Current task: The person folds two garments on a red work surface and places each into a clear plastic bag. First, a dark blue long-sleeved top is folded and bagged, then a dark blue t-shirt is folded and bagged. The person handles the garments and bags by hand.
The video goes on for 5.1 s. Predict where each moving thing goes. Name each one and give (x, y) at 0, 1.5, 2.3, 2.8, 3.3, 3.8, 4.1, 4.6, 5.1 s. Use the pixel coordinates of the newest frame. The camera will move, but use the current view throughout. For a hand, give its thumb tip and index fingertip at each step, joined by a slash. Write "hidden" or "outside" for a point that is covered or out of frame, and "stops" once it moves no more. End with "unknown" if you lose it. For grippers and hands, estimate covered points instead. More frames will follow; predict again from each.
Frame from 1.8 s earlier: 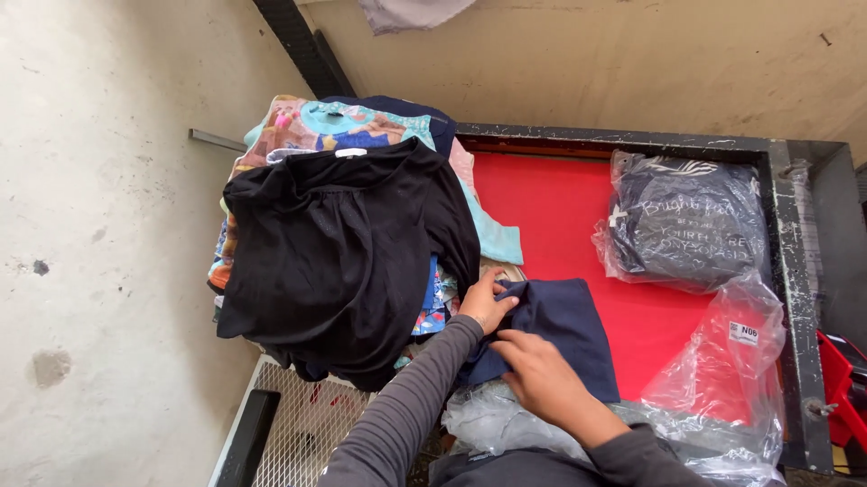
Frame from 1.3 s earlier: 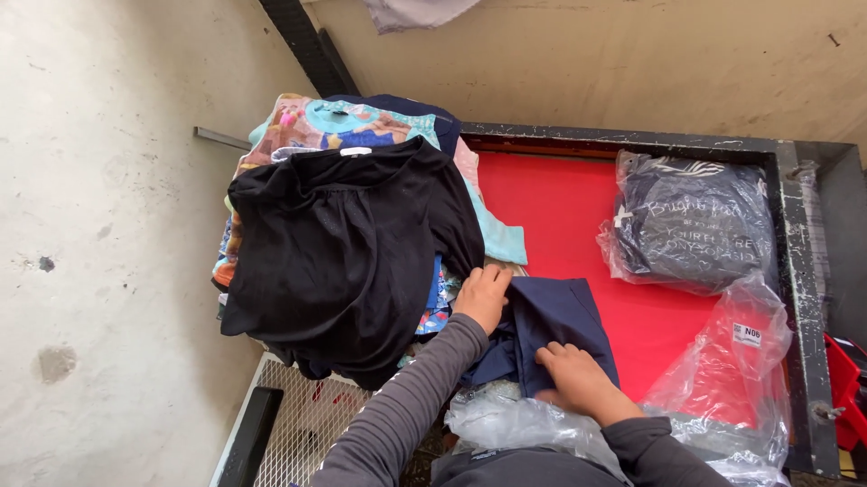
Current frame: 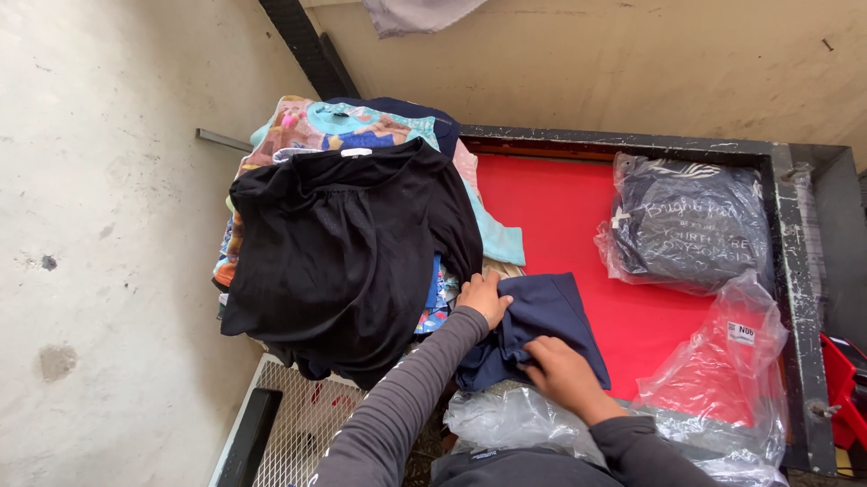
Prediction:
navy top with white lettering: (536, 333) (575, 324) (565, 348) (565, 335) (570, 316) (569, 316) (567, 317) (567, 317) (569, 324)
clear plastic bag with white label: (718, 368) (718, 368) (718, 368) (718, 368) (718, 368) (694, 310) (575, 297) (559, 289) (560, 279)
left hand: (509, 296)/(497, 283) (545, 280)/(534, 295) (529, 319)/(511, 311) (525, 285)/(512, 278) (532, 308)/(510, 283) (547, 321)/(535, 304) (520, 310)/(517, 298) (516, 322)/(483, 284) (517, 317)/(519, 311)
right hand: (524, 373)/(525, 354) (620, 325)/(632, 322) (615, 359)/(625, 340) (640, 302)/(648, 293) (612, 327)/(644, 310) (617, 333)/(621, 310) (551, 359)/(552, 329) (618, 330)/(629, 323) (619, 335)/(631, 327)

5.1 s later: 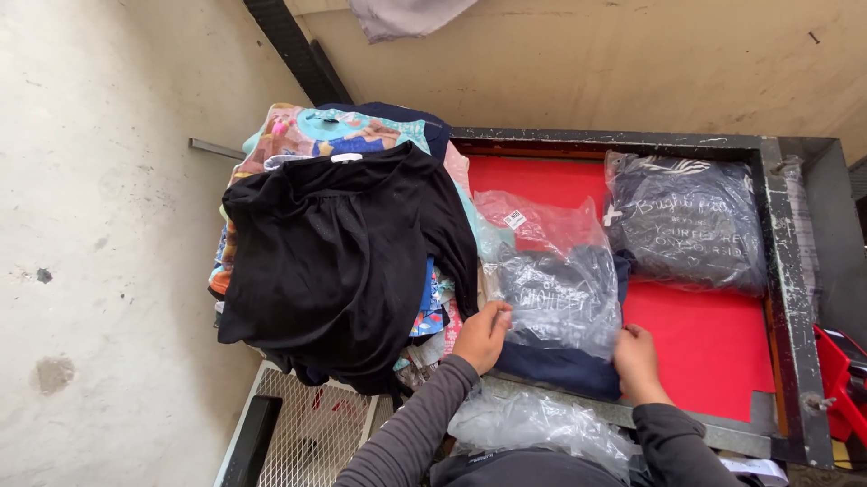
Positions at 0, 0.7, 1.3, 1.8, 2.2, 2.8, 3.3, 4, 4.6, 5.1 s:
navy top with white lettering: (562, 322) (646, 339) (716, 336) (591, 398) (600, 352) (565, 337) (573, 339) (573, 338) (575, 324) (579, 319)
clear plastic bag with white label: (551, 277) (552, 303) (570, 290) (572, 289) (571, 276) (567, 283) (572, 289) (578, 307) (581, 299) (587, 300)
left hand: (508, 316)/(510, 310) (501, 328)/(504, 325) (519, 314)/(530, 308) (550, 289)/(538, 306) (571, 315)/(569, 306) (544, 349)/(519, 317) (528, 350)/(508, 325) (539, 368)/(527, 340) (539, 376)/(525, 332) (526, 331)/(520, 341)
right hand: (612, 331)/(624, 323) (614, 354)/(652, 307) (706, 346)/(717, 339) (603, 403)/(588, 374) (609, 355)/(612, 320) (605, 339)/(618, 316) (625, 365)/(649, 379) (619, 379)/(633, 362) (601, 384)/(631, 349) (613, 359)/(631, 363)

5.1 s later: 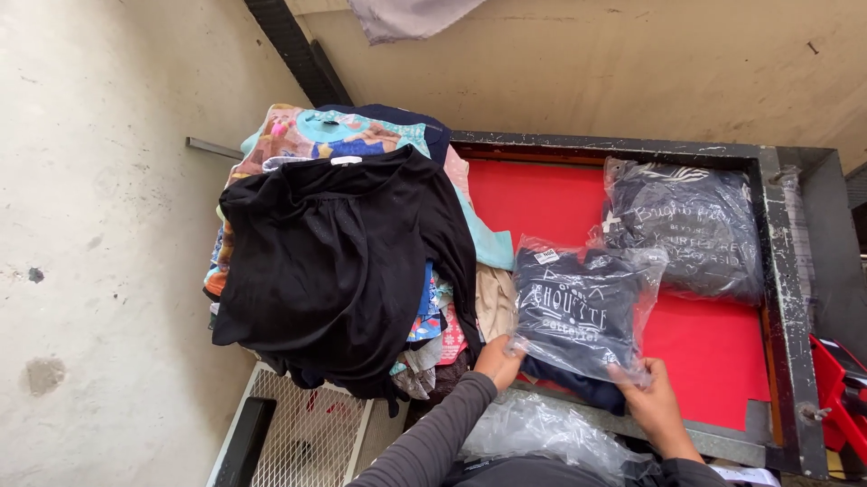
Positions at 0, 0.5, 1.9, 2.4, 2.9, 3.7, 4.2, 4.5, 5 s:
clear plastic bag with white label: (585, 308) (584, 321) (587, 320) (592, 322) (588, 324) (589, 328) (588, 329) (586, 327) (585, 336)
left hand: (524, 338)/(518, 348) (521, 358)/(511, 370) (553, 380)/(547, 381) (568, 392)/(550, 384) (542, 386)/(536, 357) (522, 393)/(532, 370) (533, 398)/(538, 403) (526, 383)/(527, 380) (512, 395)/(527, 396)
right hand: (611, 368)/(629, 372) (612, 366)/(636, 393) (550, 358)/(576, 321) (593, 321)/(628, 298) (576, 328)/(593, 302) (563, 368)/(580, 321) (578, 388)/(582, 343) (603, 397)/(590, 353) (620, 405)/(618, 393)

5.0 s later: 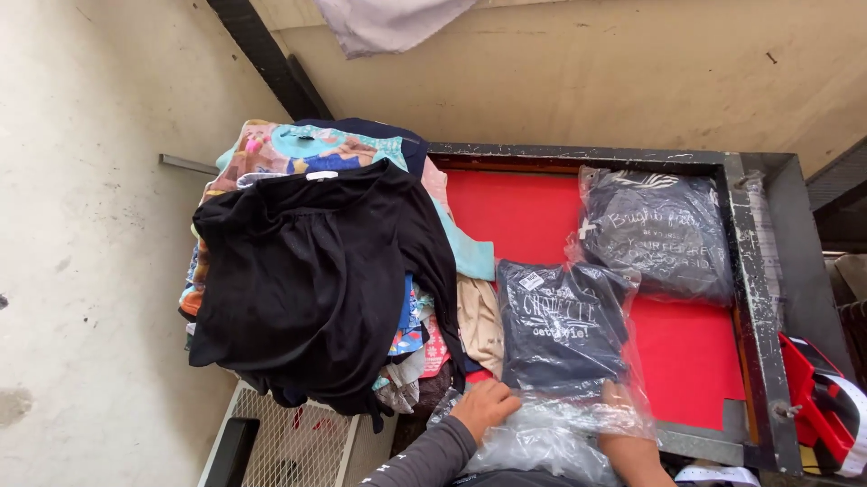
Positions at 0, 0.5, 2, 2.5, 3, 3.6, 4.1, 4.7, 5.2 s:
navy top with white lettering: (561, 327) (563, 332) (556, 327) (544, 334) stops
clear plastic bag with white label: (566, 341) (565, 344) (554, 334) (545, 340) (543, 349) (544, 341) stops
left hand: (497, 403)/(511, 404) (502, 386)/(517, 368) (521, 364)/(519, 326) (497, 386)/(477, 352) (469, 370)/(473, 347) (479, 341)/(474, 362) (461, 334)/(466, 341) (459, 329)/(462, 338) (492, 340)/(485, 326)
right hand: (602, 409)/(601, 397) (630, 370)/(638, 386) (590, 394)/(596, 361) (598, 399)/(596, 397) (620, 400)/(608, 393) (610, 384)/(602, 379) (617, 371)/(601, 372) (624, 363)/(612, 373) (601, 358)/(600, 370)

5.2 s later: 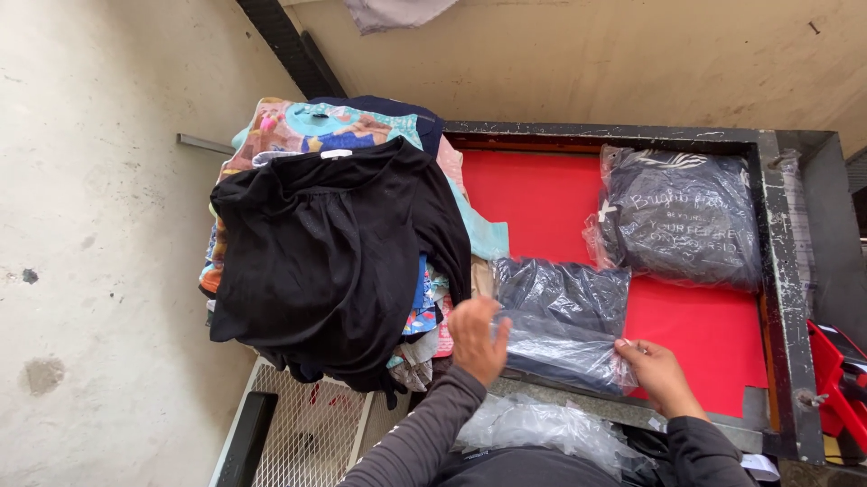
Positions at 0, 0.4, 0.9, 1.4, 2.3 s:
navy top with white lettering: (559, 322) (559, 323) (555, 324) (555, 326) (649, 320)
clear plastic bag with white label: (559, 323) (559, 323) (555, 323) (555, 326) (652, 319)
left hand: (505, 322)/(498, 307) (545, 359)/(540, 339) (529, 341)/(537, 309) (530, 339)/(537, 310) (510, 315)/(533, 328)
right hand: (617, 342)/(615, 354) (588, 343)/(592, 323) (561, 345)/(569, 308) (564, 342)/(574, 309) (561, 338)/(575, 326)

